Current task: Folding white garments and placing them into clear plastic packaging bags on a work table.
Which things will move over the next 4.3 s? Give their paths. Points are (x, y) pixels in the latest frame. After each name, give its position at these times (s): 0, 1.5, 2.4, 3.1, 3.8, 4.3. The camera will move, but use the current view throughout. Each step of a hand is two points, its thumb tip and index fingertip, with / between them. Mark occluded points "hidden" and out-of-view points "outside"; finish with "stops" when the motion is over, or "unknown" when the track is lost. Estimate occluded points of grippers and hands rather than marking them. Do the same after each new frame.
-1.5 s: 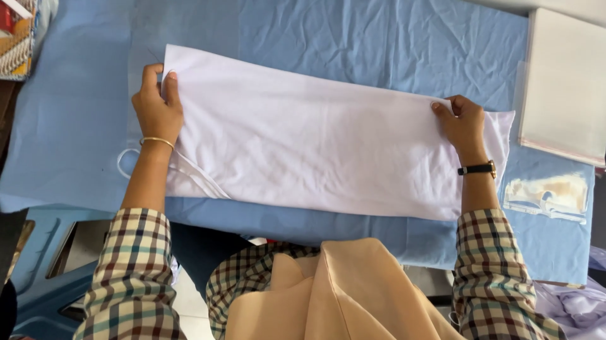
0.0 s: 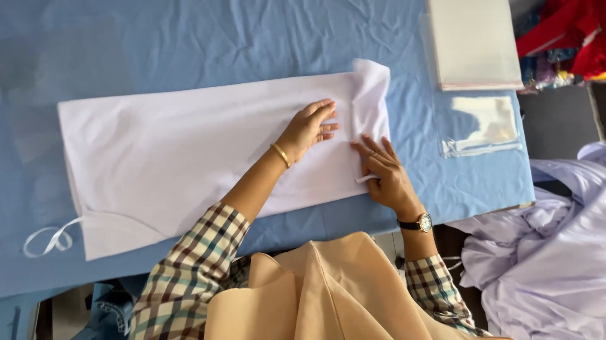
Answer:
white garment with green logo: (227, 159) (232, 157) (180, 165) (161, 166) (160, 166) (154, 165)
left hand: (335, 105)/(327, 102) (343, 89)/(340, 77) (97, 123)/(123, 121) (80, 157)/(48, 136) (223, 238)/(226, 229) (246, 213)/(248, 216)
right hand: (372, 176)/(366, 179) (402, 183)/(400, 175) (120, 235)/(124, 236) (96, 260)/(92, 245) (222, 107)/(226, 105) (214, 104)/(219, 107)

